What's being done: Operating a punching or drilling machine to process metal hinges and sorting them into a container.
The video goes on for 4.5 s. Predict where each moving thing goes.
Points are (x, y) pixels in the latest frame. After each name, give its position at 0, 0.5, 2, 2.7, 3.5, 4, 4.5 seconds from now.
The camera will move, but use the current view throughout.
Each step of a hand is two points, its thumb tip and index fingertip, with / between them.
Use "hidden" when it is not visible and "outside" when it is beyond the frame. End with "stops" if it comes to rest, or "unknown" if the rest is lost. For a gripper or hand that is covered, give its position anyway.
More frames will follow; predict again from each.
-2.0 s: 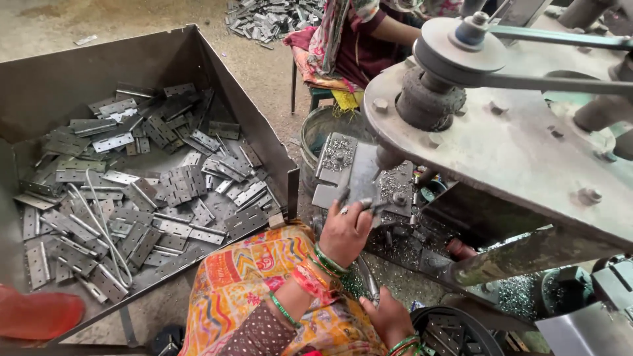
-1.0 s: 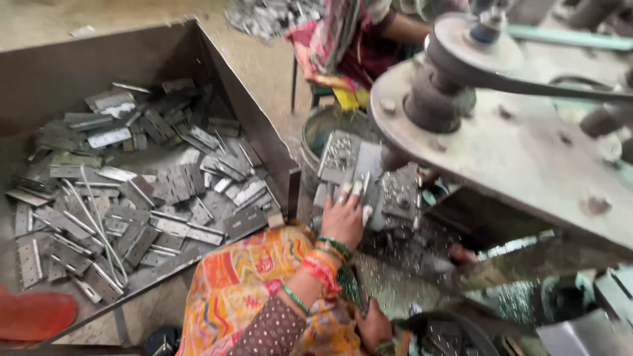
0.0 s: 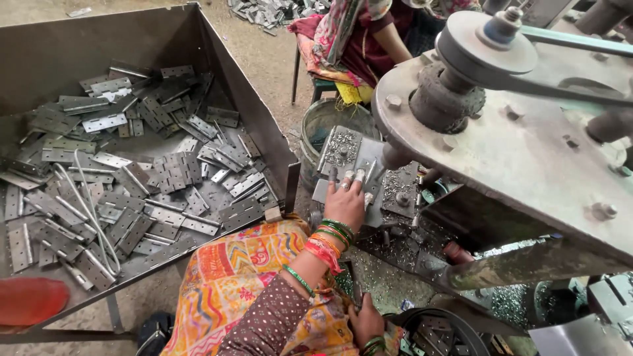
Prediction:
metal machine lever handle: (356, 292) (357, 290) (370, 282) (362, 290) (364, 286) (359, 292) (359, 287)
steel hinge: (368, 175) (370, 163) (371, 152) (371, 152) (371, 152) (371, 152) hidden
steel hinge: hidden hidden (300, 182) (361, 184) (364, 183) (364, 178) (369, 164)
left hand: (360, 202)/(360, 197) (360, 193)/(359, 190) (289, 202)/(295, 190) (358, 213)/(356, 204) (359, 212)/(358, 202) (357, 203)/(357, 198) (360, 196)/(359, 193)
right hand: (350, 302)/(363, 298) (349, 301)/(359, 303) (361, 295)/(380, 296) (351, 302)/(360, 306) (359, 301)/(370, 299) (353, 305)/(366, 297) (355, 300)/(367, 293)

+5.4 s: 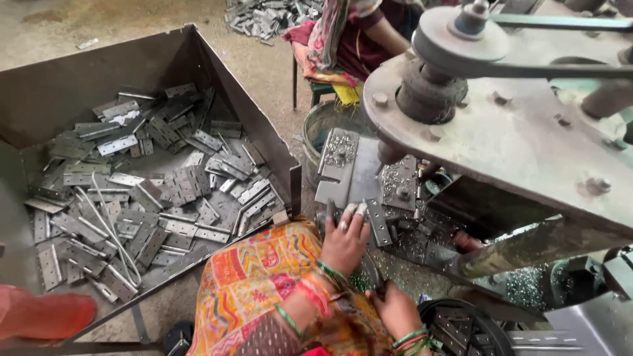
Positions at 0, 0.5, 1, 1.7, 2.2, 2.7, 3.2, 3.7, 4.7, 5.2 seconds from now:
metal machine lever handle: (377, 281) (375, 281) (371, 292) (363, 292) (370, 286) (369, 287) (362, 293) (368, 292) (387, 280) (381, 279)
steel hinge: (376, 222) (366, 196) (363, 189) (363, 177) (364, 165) (363, 164) (366, 167) (365, 161) stops
left hand: (361, 236)/(360, 224) (364, 220)/(368, 205) (361, 209)/(359, 200) (356, 206)/(356, 200) (357, 196)/(357, 191) (358, 196)/(359, 192) (357, 200)/(358, 195) (360, 189)/(360, 186) (189, 227)/(180, 222) (160, 232)/(154, 226)
right hand: (367, 295)/(386, 297) (366, 295)/(387, 295) (364, 303)/(377, 302) (359, 308)/(372, 300) (366, 297)/(380, 295) (363, 300)/(375, 300) (361, 304)/(374, 299) (364, 302)/(377, 299) (382, 301)/(391, 302) unknown

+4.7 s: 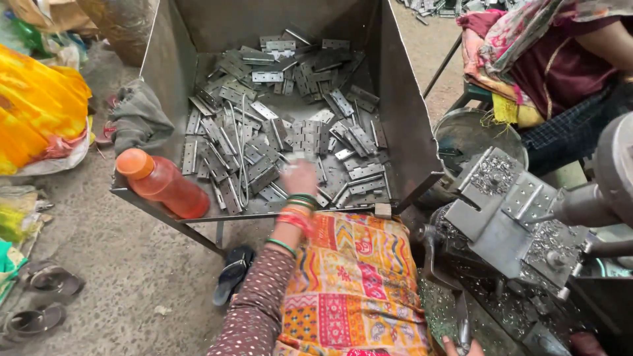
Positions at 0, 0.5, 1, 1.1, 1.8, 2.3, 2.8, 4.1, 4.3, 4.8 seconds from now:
steel hinge: hidden hidden (474, 193) (497, 201) (517, 225) (521, 221) (531, 217) (507, 239) (519, 280) (512, 228)
left hand: (309, 171)/(303, 163) (285, 163)/(282, 156) (457, 191)/(471, 176) (483, 204)/(497, 193) (505, 244)/(506, 230) (505, 240)/(508, 229) (512, 238)/(511, 232) (493, 280)/(492, 268) (498, 283)/(499, 275) (495, 247)/(503, 233)

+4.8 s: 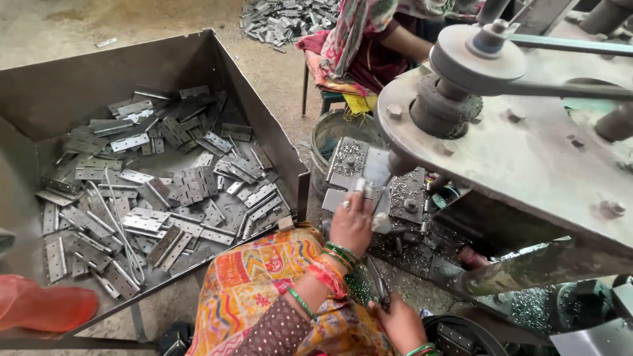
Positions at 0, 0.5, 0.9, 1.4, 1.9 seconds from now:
steel hinge: (369, 196) (374, 197) (374, 196) (375, 185) (377, 176)
left hand: (364, 216)/(365, 202) (370, 218)/(369, 205) (372, 218)/(370, 208) (372, 204)/(371, 196) (372, 200)/(371, 196)

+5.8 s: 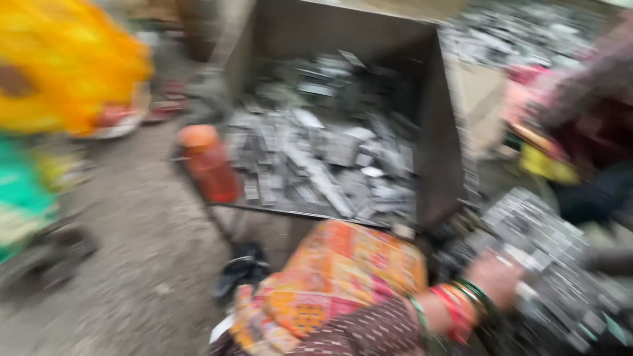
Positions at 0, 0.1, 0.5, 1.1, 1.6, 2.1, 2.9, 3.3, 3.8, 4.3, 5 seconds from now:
metal machine lever handle: hidden hidden outside outside (457, 355) outside outside outside (473, 354) (458, 354) (456, 352)
steel hinge: (524, 262) (522, 260) (545, 252) (545, 255) (550, 255) (549, 248) (530, 294) (545, 280) (536, 271) (537, 263) (543, 254)
left hand: (500, 272)/(502, 256) (507, 283)/(511, 271) (524, 273)/(523, 267) (523, 275)/(522, 268) (518, 276)/(518, 270) (521, 268)/(519, 266) (494, 310)/(499, 299) (548, 298)/(548, 294) (503, 292)/(508, 277) (511, 287)/(514, 273) (519, 275)/(520, 267)

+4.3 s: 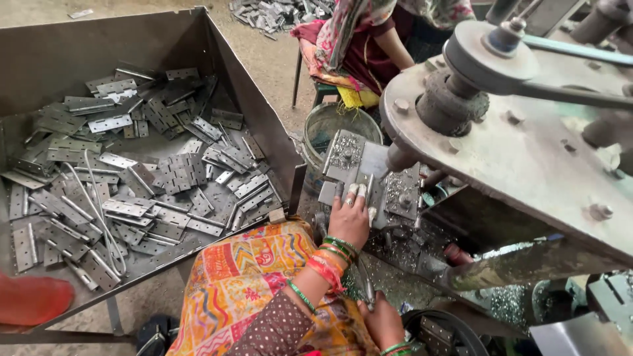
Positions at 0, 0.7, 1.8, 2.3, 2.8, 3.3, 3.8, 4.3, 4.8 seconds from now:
metal machine lever handle: (367, 287) (368, 284) (368, 285) (378, 278) (385, 273) (372, 281) (368, 285) (369, 281) (364, 295)
steel hinge: (367, 190) (370, 179) (372, 160) (372, 159) (372, 159) (372, 159) (372, 159) (372, 159) hidden
steel hinge: hidden hidden hidden hidden (212, 217) (284, 170) (339, 194) (363, 189) (366, 191)
left hand: (365, 216)/(363, 204) (367, 203)/(366, 196) (365, 198)/(364, 197) (317, 201)/(318, 189) (214, 227)/(211, 215) (268, 171)/(264, 165) (338, 199)/(332, 175) (361, 212)/(359, 198) (368, 214)/(363, 202)

